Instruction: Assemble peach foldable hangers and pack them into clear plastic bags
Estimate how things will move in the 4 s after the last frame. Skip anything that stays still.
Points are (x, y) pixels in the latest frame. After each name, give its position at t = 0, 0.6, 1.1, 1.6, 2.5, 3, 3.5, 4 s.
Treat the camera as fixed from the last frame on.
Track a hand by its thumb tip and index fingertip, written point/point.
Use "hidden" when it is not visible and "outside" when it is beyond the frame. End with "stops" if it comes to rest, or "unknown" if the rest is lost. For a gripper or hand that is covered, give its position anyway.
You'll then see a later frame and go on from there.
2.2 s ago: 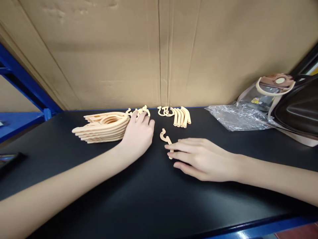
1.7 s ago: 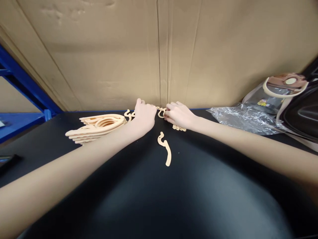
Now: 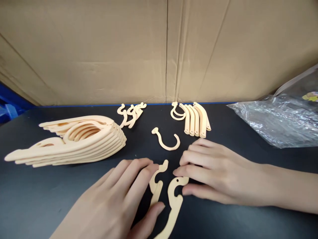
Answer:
peach notched hanger end piece: (175, 204) (181, 185) (196, 183) (177, 180) (175, 191) (180, 233) outside outside
peach notched hanger end piece: hidden (179, 182) (193, 175) (178, 172) (173, 176) (185, 208) (190, 227) (190, 227)
peach hanger hook: (166, 145) (166, 145) (166, 145) (166, 145) (178, 153) (196, 182) (194, 212) (194, 212)
peach curved hanger arm: (201, 118) (201, 118) (201, 118) (203, 118) (214, 122) (233, 123) (220, 193) (215, 187)
peach curved hanger arm: (204, 114) (204, 114) (204, 114) (207, 114) (219, 117) (234, 114) (215, 175) (208, 159)
right hand: (182, 194)/(182, 179) (193, 185)/(199, 179) (206, 125)/(197, 119) (205, 127)/(199, 113) (210, 120)/(211, 119) (228, 121)/(227, 110) (200, 186)/(188, 176) (201, 161)/(186, 155)

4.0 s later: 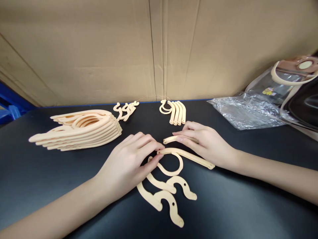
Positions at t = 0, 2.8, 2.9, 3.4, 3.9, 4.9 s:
left hand: (161, 153)/(164, 151) (161, 167)/(161, 175) (161, 168)/(160, 176) (161, 164)/(160, 172) (150, 145)/(155, 150) (151, 147)/(154, 152)

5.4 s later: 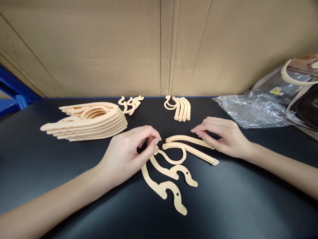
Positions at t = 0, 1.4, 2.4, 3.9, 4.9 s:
peach hanger hook: (173, 161) (173, 158) (180, 146) (210, 133) (208, 126)
peach curved hanger arm: (191, 150) (191, 150) (191, 150) (189, 142) (195, 147)
left hand: (156, 140)/(157, 144) (160, 147)/(159, 145) (167, 154)/(163, 151) (165, 141)/(165, 140) (168, 147)/(173, 147)
right hand: (199, 132)/(193, 134) (197, 137)/(192, 139) (192, 162)/(187, 149) (197, 134)/(210, 143) (196, 133)/(209, 131)

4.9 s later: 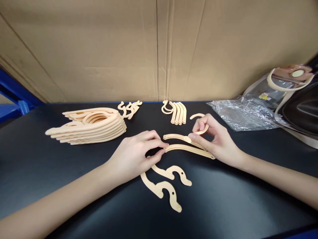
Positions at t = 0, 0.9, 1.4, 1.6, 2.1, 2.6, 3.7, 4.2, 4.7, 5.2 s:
peach hanger hook: (200, 129) (201, 123) (199, 125) (199, 125) (195, 139) (194, 139) (189, 143) (188, 147) (187, 146) (190, 143)
peach curved hanger arm: (190, 149) (182, 159) (139, 149) (140, 152) (139, 156) (145, 152) (147, 149) stops
left hand: (164, 149)/(169, 149) (160, 145)/(163, 145) (141, 115)/(149, 120) (149, 124)/(157, 131) (161, 158)/(172, 152) (167, 159)/(176, 150) (173, 166)/(179, 157) (167, 171)/(180, 164) (166, 170)/(177, 161) (167, 168)/(178, 159)
right hand: (190, 136)/(202, 134) (193, 134)/(185, 133) (189, 139)/(182, 138) (188, 139)/(183, 139) (187, 153)/(182, 145) (190, 153)/(183, 145) (187, 163)/(184, 157) (184, 168)/(183, 166) (183, 165)/(182, 165) (184, 162)/(182, 163)

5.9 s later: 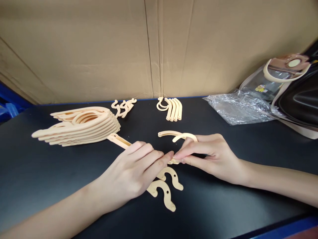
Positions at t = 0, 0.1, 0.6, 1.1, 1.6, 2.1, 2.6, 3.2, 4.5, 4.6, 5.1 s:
peach hanger hook: (185, 140) (186, 140) (185, 138) (185, 140) (189, 140) (154, 122) (145, 123) (149, 125) (159, 132) stops
peach curved hanger arm: (138, 149) (139, 149) (138, 149) (139, 149) (137, 150) (147, 156) (127, 167) (127, 169) (134, 173) (134, 173) (136, 171)
peach curved hanger arm: (177, 133) (177, 133) (177, 133) (177, 133) (177, 133) (179, 134) (183, 134) (183, 142) (181, 147) stops
left hand: (159, 164)/(172, 156) (159, 162)/(172, 154) (161, 164)/(172, 158) (161, 164)/(171, 159) (164, 158)/(174, 152) (159, 149)/(159, 144) (151, 136)/(151, 140) (154, 137)/(159, 141) (163, 149)/(168, 144) stops
right hand: (179, 160)/(173, 163) (179, 161)/(173, 164) (178, 162)/(172, 159) (178, 162)/(172, 162) (179, 157)/(173, 161) (183, 136)/(177, 133) (182, 134)/(180, 136) (179, 145)/(175, 143) (176, 150)/(170, 144) stops

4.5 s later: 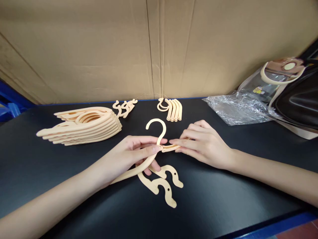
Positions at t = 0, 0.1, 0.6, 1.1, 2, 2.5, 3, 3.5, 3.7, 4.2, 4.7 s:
left hand: (164, 147)/(169, 143) (165, 148)/(169, 142) (165, 148)/(171, 144) (164, 146)/(171, 143) (164, 149)/(173, 146) (166, 152)/(174, 147) (167, 153)/(173, 147) (168, 153)/(173, 146) (168, 153)/(174, 148) (167, 151)/(173, 146) (166, 150)/(172, 145)

